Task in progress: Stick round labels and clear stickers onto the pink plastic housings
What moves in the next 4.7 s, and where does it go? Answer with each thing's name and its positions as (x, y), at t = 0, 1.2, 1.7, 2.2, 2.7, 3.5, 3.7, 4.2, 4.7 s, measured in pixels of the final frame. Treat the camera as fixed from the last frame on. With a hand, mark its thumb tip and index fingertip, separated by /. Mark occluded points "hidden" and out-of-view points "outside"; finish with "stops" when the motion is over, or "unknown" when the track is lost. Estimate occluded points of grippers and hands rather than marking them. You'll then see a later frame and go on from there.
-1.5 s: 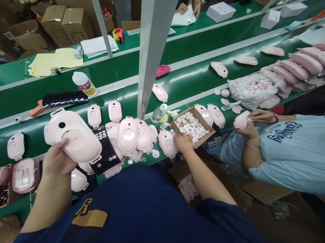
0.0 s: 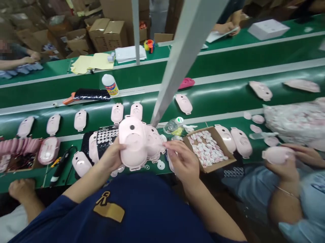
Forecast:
pink plastic housing: (133, 142) (87, 129) (105, 112) stops
pink plastic housing: (80, 120) (80, 120) (84, 113) (94, 110) (88, 108) (112, 140) stops
round pink label: (158, 145) (89, 131) (106, 113) stops
left hand: (128, 146)/(128, 130) (83, 128)/(83, 124) (99, 105)/(98, 106) (92, 109)/(92, 107) (90, 120)/(87, 118) (116, 142)/(124, 128) (114, 143)/(122, 129) (117, 143)/(118, 128) (119, 143)/(119, 128)
right hand: (168, 150)/(163, 147) (152, 162)/(146, 152) (159, 174)/(157, 169) (184, 158)/(183, 154) (187, 146)/(187, 148) (121, 151)/(118, 154) (127, 153)/(121, 153) (124, 145)/(122, 143) (124, 149)/(118, 148)

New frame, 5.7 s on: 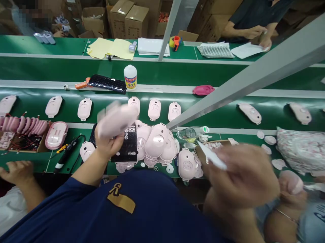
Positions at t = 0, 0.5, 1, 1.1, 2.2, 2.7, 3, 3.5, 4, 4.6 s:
pink plastic housing: (117, 119) (131, 123) (150, 144) (143, 140) (150, 146) (148, 147) (147, 145) (150, 147) (152, 149) (150, 144)
round pink label: (163, 147) (172, 149) (169, 145) (189, 139) (151, 151) (146, 153) (147, 150) (149, 150) (151, 154) (149, 149)
left hand: (121, 126)/(114, 113) (129, 127)/(124, 117) (144, 142)/(143, 129) (140, 139)/(138, 126) (145, 151)/(144, 127) (147, 152)/(142, 126) (147, 149)/(141, 124) (150, 150)/(145, 126) (150, 151)/(147, 127) (150, 150)/(142, 125)

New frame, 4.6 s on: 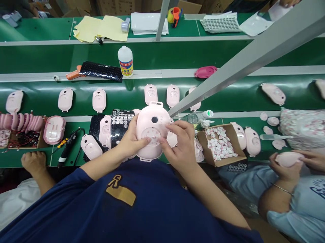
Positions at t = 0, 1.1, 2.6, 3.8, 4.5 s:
pink plastic housing: (152, 132) (142, 90) stops
pink plastic housing: (99, 100) (108, 97) (171, 140) (165, 131) (101, 89)
round pink label: (151, 137) (142, 91) stops
round pink label: hidden hidden (184, 143) (162, 138) (99, 89)
left hand: (152, 139)/(142, 113) (115, 90)/(110, 90) (164, 144)/(165, 121) (164, 138)/(160, 121) (103, 93)/(102, 86)
right hand: (162, 137)/(164, 127) (190, 157)/(190, 151) (196, 147)/(191, 142) (168, 142)/(166, 139) (213, 159)/(212, 160)

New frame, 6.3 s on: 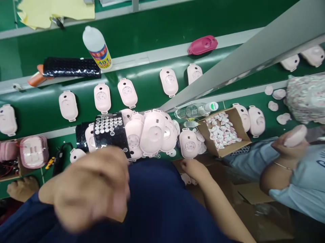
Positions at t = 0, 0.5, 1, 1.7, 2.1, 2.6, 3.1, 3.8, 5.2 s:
black sheet of round stickers: (111, 132) (111, 132) (110, 141) (122, 122) (119, 149) (112, 141) (108, 135) (108, 135) (102, 135)
small round dark sticker: hidden hidden hidden hidden (116, 176) (159, 122) (157, 122) (158, 122) hidden
right hand: (183, 164)/(183, 167) (185, 149)/(184, 149) (202, 140)/(199, 143) (117, 176)/(112, 172) (112, 183)/(110, 184) (164, 121)/(159, 121) (160, 122)/(158, 123) (160, 123)/(157, 124) (155, 131)/(151, 127)

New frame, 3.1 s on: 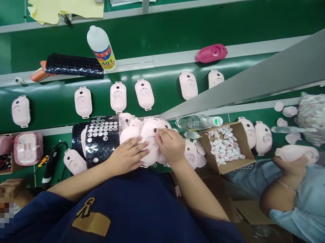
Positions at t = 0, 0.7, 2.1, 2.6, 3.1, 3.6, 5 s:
pink plastic housing: (151, 141) (151, 141) (151, 141) (151, 141) (151, 141) (151, 145) (164, 160)
black sheet of round stickers: (102, 140) (102, 140) (96, 139) (89, 149) (83, 156) (75, 161) (75, 161)
small round dark sticker: (155, 130) (156, 131) hidden (156, 135) (156, 135) (154, 132) (163, 139)
left hand: (143, 161)/(148, 151) (143, 162)/(149, 152) (92, 134)/(84, 122) unknown
right hand: (158, 131)/(156, 132) (158, 133)/(155, 133) (152, 141)/(149, 136) (157, 148)/(160, 137) (153, 150)/(159, 135) (169, 163)/(171, 154) (161, 198)/(163, 170)

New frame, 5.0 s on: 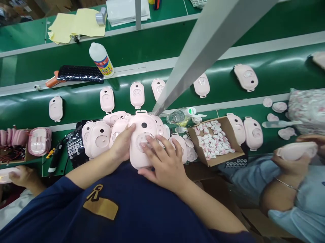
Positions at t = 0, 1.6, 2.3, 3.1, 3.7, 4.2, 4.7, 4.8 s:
pink plastic housing: (107, 99) (107, 99) (109, 86) (124, 134) (123, 88) (130, 91) stops
pink plastic housing: (143, 140) (93, 99) (99, 97) stops
pink plastic housing: (56, 109) (56, 109) (56, 109) (56, 109) (56, 109) (56, 109) (67, 94) (70, 91)
round pink label: hidden hidden (186, 135) (123, 133) (124, 85) (130, 93) stops
small round dark sticker: (144, 125) hidden hidden (98, 90) stops
left hand: (139, 124)/(145, 121) (96, 87)/(94, 82) (105, 84)/(106, 81) (123, 136)/(126, 115) (128, 91)/(126, 80) unknown
right hand: (137, 166)/(140, 145) (191, 149)/(189, 143) (190, 132)/(186, 133) (136, 143)/(130, 141) (154, 161)/(147, 159) (186, 158)/(182, 155) (189, 142)/(187, 141) (189, 141)/(188, 141)

